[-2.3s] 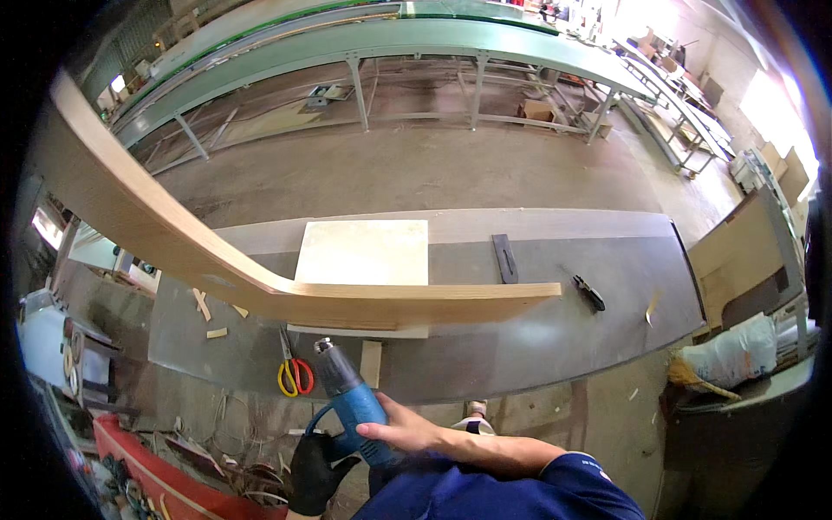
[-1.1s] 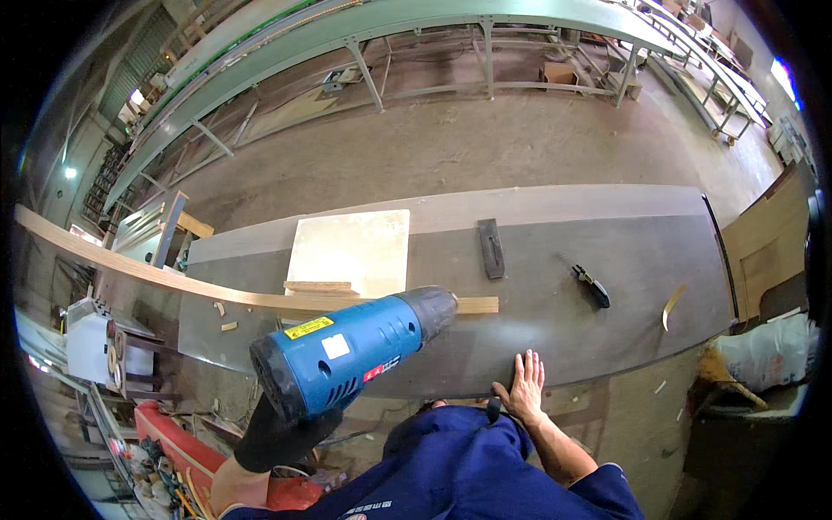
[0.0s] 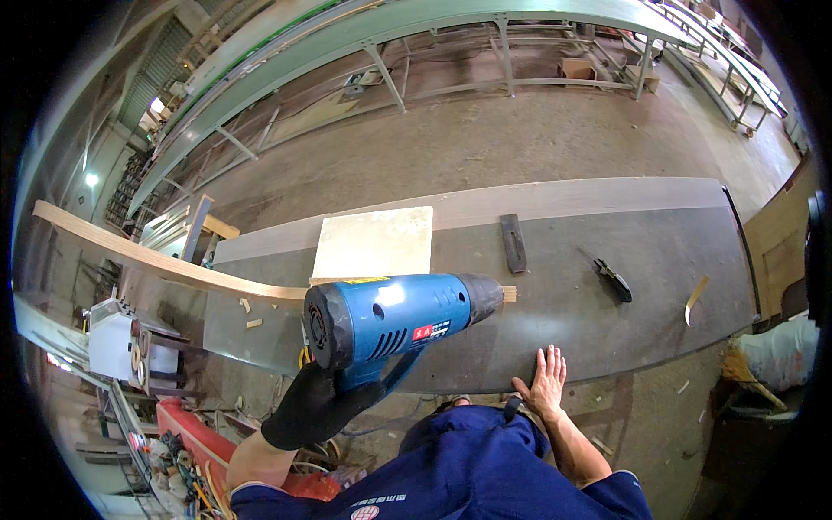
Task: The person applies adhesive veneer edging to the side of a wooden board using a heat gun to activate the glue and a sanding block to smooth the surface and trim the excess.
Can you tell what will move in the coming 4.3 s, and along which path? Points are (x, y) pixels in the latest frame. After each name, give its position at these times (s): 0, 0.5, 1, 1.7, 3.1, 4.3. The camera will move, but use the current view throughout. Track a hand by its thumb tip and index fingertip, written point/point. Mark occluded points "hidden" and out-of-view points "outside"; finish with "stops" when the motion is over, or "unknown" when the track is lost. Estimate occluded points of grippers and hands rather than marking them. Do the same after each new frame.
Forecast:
blue heat gun: (397, 316) (382, 316) (334, 315) (398, 312) (272, 321) (260, 307)
left hand: (376, 397)/(359, 332) (365, 394)/(348, 337) (320, 388)/(307, 351) (378, 393)/(359, 327) (265, 393)/(246, 362) (253, 373)/(246, 347)

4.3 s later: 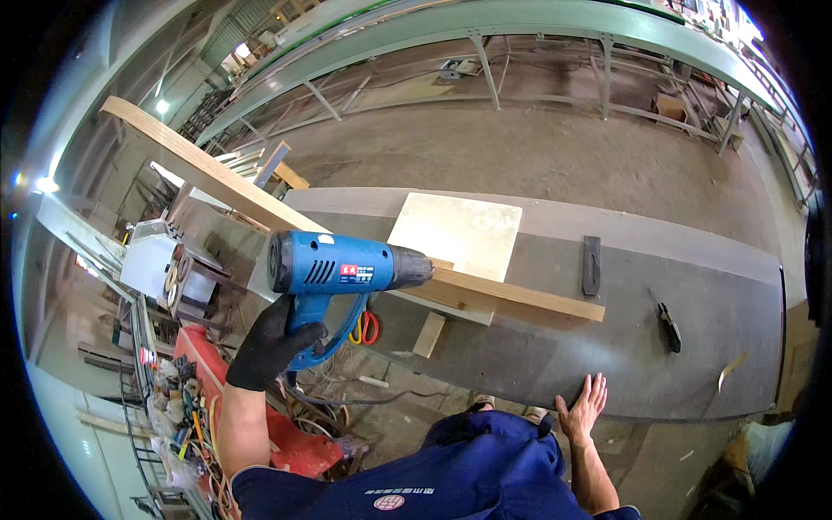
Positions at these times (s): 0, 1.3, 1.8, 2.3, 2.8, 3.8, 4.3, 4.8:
blue heat gun: (343, 264) (392, 269) (409, 270) (433, 271) (457, 273) (495, 275) (510, 276) (503, 274)
left hand: (317, 330)/(315, 301) (353, 338)/(352, 300) (372, 338)/(368, 304) (397, 342)/(393, 302) (412, 346)/(412, 300) (444, 350)/(447, 304) (463, 353)/(465, 300) (460, 355)/(458, 298)

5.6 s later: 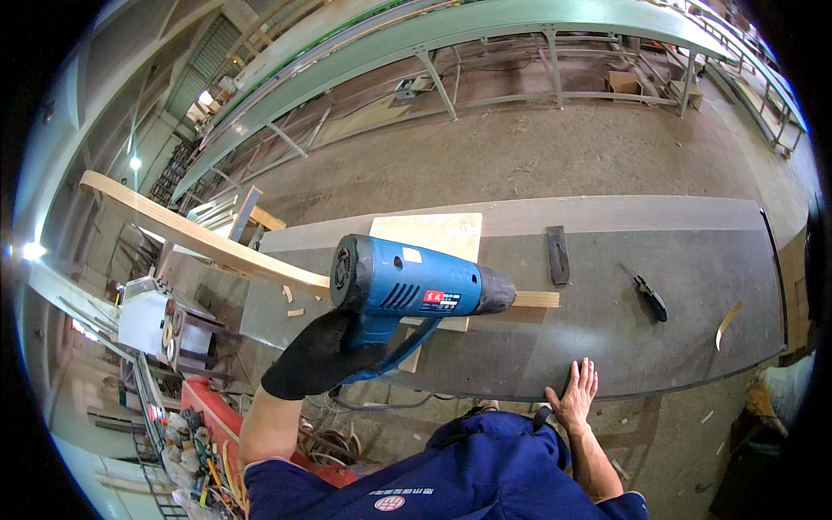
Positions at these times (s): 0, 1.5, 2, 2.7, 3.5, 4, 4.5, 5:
blue heat gun: (416, 282) (362, 292) (352, 295) (334, 290) (321, 287) (316, 287) (315, 286) (326, 285)
left hand: (385, 356)/(380, 314) (341, 363)/(332, 323) (332, 362)/(320, 321) (316, 352)/(308, 320) (307, 347)/(298, 318) (304, 347)/(293, 313) (303, 345)/(292, 311) (309, 346)/(300, 316)

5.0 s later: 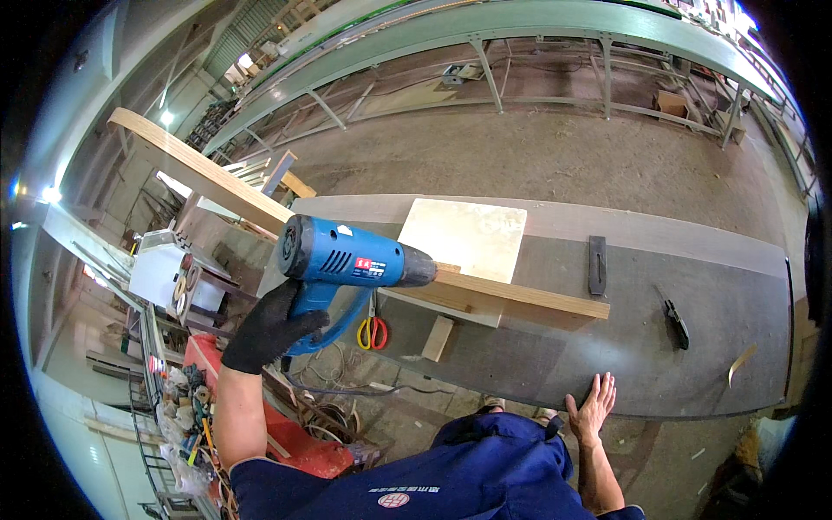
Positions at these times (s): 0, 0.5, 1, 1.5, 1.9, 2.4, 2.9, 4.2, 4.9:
blue heat gun: (351, 256) (380, 262) (407, 266) (430, 269) (454, 269) (495, 269) (515, 267) (497, 269) (406, 265)
left hand: (323, 319)/(318, 285) (350, 332)/(341, 280) (371, 338)/(368, 290) (392, 343)/(392, 296) (411, 345)/(415, 296) (450, 350)/(449, 299) (471, 346)/(467, 295) (448, 347)/(445, 300) (371, 343)/(362, 292)

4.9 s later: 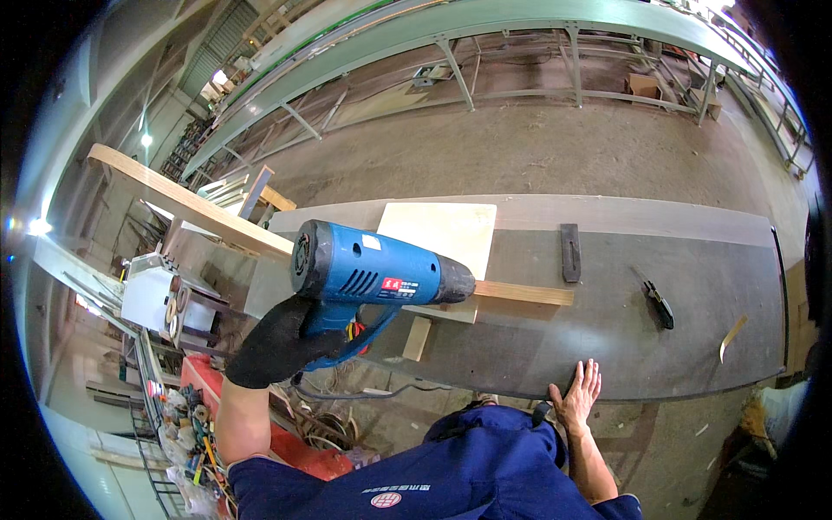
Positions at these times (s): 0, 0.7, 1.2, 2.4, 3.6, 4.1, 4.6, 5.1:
blue heat gun: (374, 269) (325, 261) (307, 264) (316, 261) (401, 261) (444, 261) (283, 321) (286, 357)
left hand: (347, 344)/(337, 297) (301, 327)/(293, 294) (289, 324)/(281, 290) (298, 324)/(290, 290) (364, 336)/(363, 290) (402, 334)/(401, 291) (272, 395)/(271, 361) (307, 376)/(301, 376)

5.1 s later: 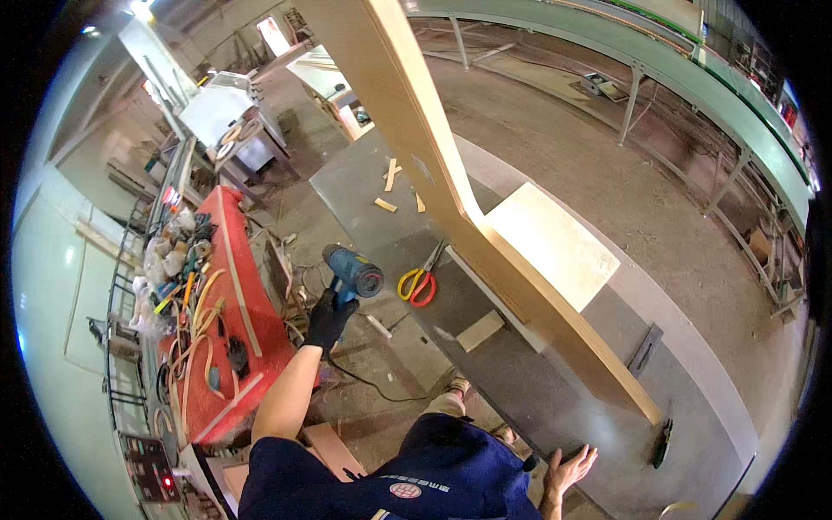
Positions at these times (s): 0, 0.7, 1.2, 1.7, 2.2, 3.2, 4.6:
blue heat gun: (351, 273) (393, 228) stops
small sanding block: (480, 330) (480, 330) (508, 323) (654, 407) (640, 388) (602, 371) (635, 377)
long angled wooden board: (465, 231) (465, 231) (498, 245) (498, 245) (497, 248) (494, 247) (499, 241)
left hand: (357, 301)/(348, 294) (471, 339)/(468, 312) (502, 352)/(501, 319) (634, 439)/(655, 401) (624, 421)/(646, 377) (592, 403)/(607, 363) (604, 404)/(630, 366)
right hand: (561, 455)/(592, 446) (615, 439)/(635, 436) (604, 401)/(621, 381) (614, 397)/(610, 386) (602, 398)/(604, 386) (605, 391)/(608, 386) (614, 395)/(618, 391)

